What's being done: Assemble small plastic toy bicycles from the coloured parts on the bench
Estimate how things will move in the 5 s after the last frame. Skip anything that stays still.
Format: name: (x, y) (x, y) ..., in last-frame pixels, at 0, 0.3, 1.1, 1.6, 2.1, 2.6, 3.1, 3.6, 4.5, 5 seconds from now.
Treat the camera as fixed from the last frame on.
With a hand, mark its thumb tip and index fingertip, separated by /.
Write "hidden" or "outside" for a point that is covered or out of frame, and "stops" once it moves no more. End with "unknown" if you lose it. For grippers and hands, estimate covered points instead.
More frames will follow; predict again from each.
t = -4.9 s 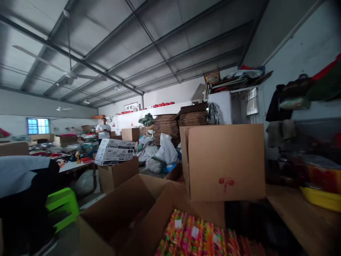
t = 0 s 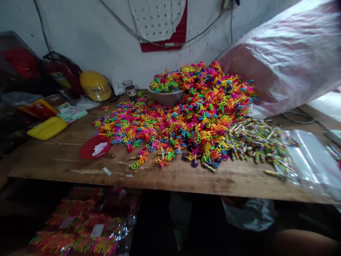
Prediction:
orange toy bicycle with yellow wheel: (142, 158) (142, 158) (142, 158) (143, 156) (138, 150) (137, 150) (137, 149) (134, 153) stops
orange and green toy bicycle: (164, 158) (164, 158) (164, 158) (164, 158) (164, 158) (164, 158) (164, 158) (166, 154) (152, 151) (148, 146)
gold patterned stick: hidden hidden hidden (202, 175) (202, 174) (202, 174) (202, 175) (201, 174) (196, 159) (200, 161)

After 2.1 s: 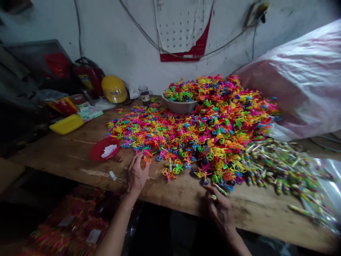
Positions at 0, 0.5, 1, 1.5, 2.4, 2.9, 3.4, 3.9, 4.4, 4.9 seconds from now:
orange and green toy bicycle: (172, 169) (172, 169) (172, 169) (174, 166) (160, 160) (157, 155) (155, 157) stops
orange toy bicycle with blue wheels: hidden hidden (190, 165) (190, 165) (190, 165) (190, 165) (186, 168) (185, 177) (187, 179) (200, 194)
gold patterned stick: (213, 197) (213, 197) (214, 197) (212, 197) (208, 178) (213, 181) (218, 185) (192, 198) (204, 198) (208, 198)
left hand: (147, 162)/(145, 155) (145, 161)/(143, 154) (142, 163)/(144, 155) (177, 169)/(171, 160) (159, 155)/(156, 155) (162, 158)/(155, 146) (182, 170)/(182, 166) (178, 171)/(177, 165) (186, 179)/(181, 176) (190, 184)/(190, 184)
right hand: (211, 195)/(205, 189) (210, 194)/(205, 188) (210, 194)/(205, 188) (211, 194)/(205, 188) (210, 180)/(205, 175) (196, 161)/(194, 160) (206, 177)/(204, 175) (193, 190)/(191, 189) (195, 191)/(191, 187) (197, 190)/(193, 188)

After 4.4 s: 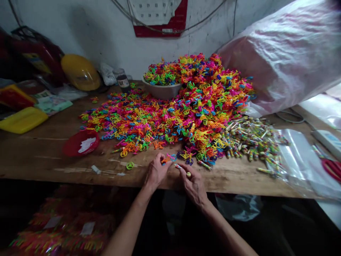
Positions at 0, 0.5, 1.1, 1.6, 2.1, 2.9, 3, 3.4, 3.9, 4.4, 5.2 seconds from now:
orange toy bicycle with blue wheels: (168, 159) (176, 169) (174, 167) (178, 168) (180, 168) (175, 168) (175, 168) (176, 169) (177, 171) (171, 165) (173, 157)
gold patterned stick: (189, 174) (192, 174) (196, 173) (194, 178) (195, 177) (194, 176) (193, 176) (195, 176) (196, 178) (189, 172) (180, 168)
left hand: (172, 161)/(167, 160) (175, 164)/(175, 165) (173, 163)/(172, 164) (175, 162)/(177, 166) (180, 164)/(180, 167) (175, 162)/(177, 166) (175, 162)/(177, 166) (176, 163)/(177, 165) (179, 165)/(181, 167) (171, 160)/(171, 164) (165, 166)/(161, 159)
right hand: (181, 170)/(176, 167) (182, 169)/(178, 167) (184, 168)/(181, 167) (183, 172)/(181, 169) (186, 172)/(184, 169) (184, 171)/(181, 168) (184, 170)/(181, 168) (185, 171)/(182, 168) (187, 173)/(183, 170) (187, 171)/(181, 161) (184, 168)/(178, 162)

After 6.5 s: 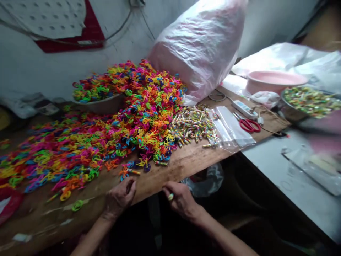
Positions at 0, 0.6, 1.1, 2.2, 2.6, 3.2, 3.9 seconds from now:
yellow toy bicycle with green wheels: hidden hidden (124, 142) (122, 159) (100, 169) (121, 184) (132, 178)
gold patterned stick: (171, 197) (166, 150) (126, 158) (168, 166) (156, 167) (147, 172) (149, 174)
gold patterned stick: (161, 164) (161, 164) hidden (162, 164) (156, 163) (149, 166) (149, 169)
left hand: (135, 182)/(135, 180) (137, 179)/(140, 174) (116, 171)/(118, 168) (114, 158)/(110, 155) (88, 169)/(91, 166) (112, 176)/(117, 172) (129, 172)/(133, 167)
right hand: (167, 189)/(164, 190) (160, 144)/(158, 142) (127, 150)/(122, 144) (168, 163)/(163, 159) (158, 164)/(159, 164) (135, 174)/(140, 178) (144, 175)/(147, 178)

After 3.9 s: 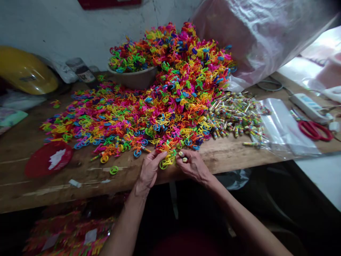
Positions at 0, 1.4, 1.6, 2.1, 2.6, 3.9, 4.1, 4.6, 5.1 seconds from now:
yellow toy bicycle with green wheels: (168, 159) (162, 156) (166, 152) (167, 151) (167, 153) (156, 157) (158, 157) (170, 160) (174, 164)
gold patterned stick: (184, 160) (179, 161) (175, 160) (181, 159) (183, 164) (174, 135) (167, 133) (198, 160) (192, 160)
gold patterned stick: (181, 154) (177, 155) (175, 153) (181, 152) (182, 157) (174, 126) (166, 123) (181, 154) (179, 151)
left hand: (168, 154)/(169, 149) (167, 154)/(166, 152) (169, 157)/(167, 154) (170, 154)/(165, 154) (170, 154)/(170, 157) (160, 158)/(161, 158) (163, 157)/(163, 158) (175, 162)/(174, 165) (176, 167)/(175, 168)
right hand: (180, 159)/(183, 163) (175, 157)/(177, 163) (171, 157)/(174, 155) (174, 156)/(174, 158) (177, 159)/(174, 156) (175, 137)/(173, 123) (170, 132)/(169, 115) (185, 157)/(179, 152) (185, 157)/(177, 152)

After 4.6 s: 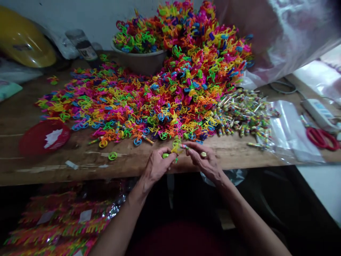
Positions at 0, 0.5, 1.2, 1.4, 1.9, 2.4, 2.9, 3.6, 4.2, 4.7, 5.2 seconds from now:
yellow toy bicycle with green wheels: (173, 151) (177, 155) (175, 153) (177, 155) (181, 164) (184, 167) (185, 170) (122, 132) (122, 143) stops
toy bicycle with red wheel: hidden hidden hidden hidden hidden hidden hidden hidden (173, 132) (175, 137) (180, 143)
gold patterned stick: (203, 154) (197, 153) (201, 155) (203, 155) (203, 159) (206, 159) (202, 165) (180, 147) (186, 148) (193, 143) (201, 141)
gold patterned stick: (184, 146) (183, 143) (183, 151) (184, 153) (186, 160) (188, 163) hidden hidden hidden hidden hidden
left hand: (178, 153)/(175, 156) (178, 158)/(177, 159) (176, 153)/(175, 149) (179, 156)/(180, 152) (184, 163)/(184, 161) (188, 166)/(189, 165) (188, 167)/(187, 166) (127, 137)/(125, 130) (154, 126)/(153, 127) (169, 130)/(159, 118) (179, 139)/(182, 138)
right hand: (189, 150)/(183, 144) (189, 149)/(181, 143) (187, 151)/(181, 149) (188, 153)/(182, 153) (191, 159)/(186, 162) (194, 161)/(189, 164) (194, 165)/(191, 167) (179, 142)/(178, 141) (182, 141)/(182, 136) (188, 135)/(185, 133) (189, 132)/(182, 128)

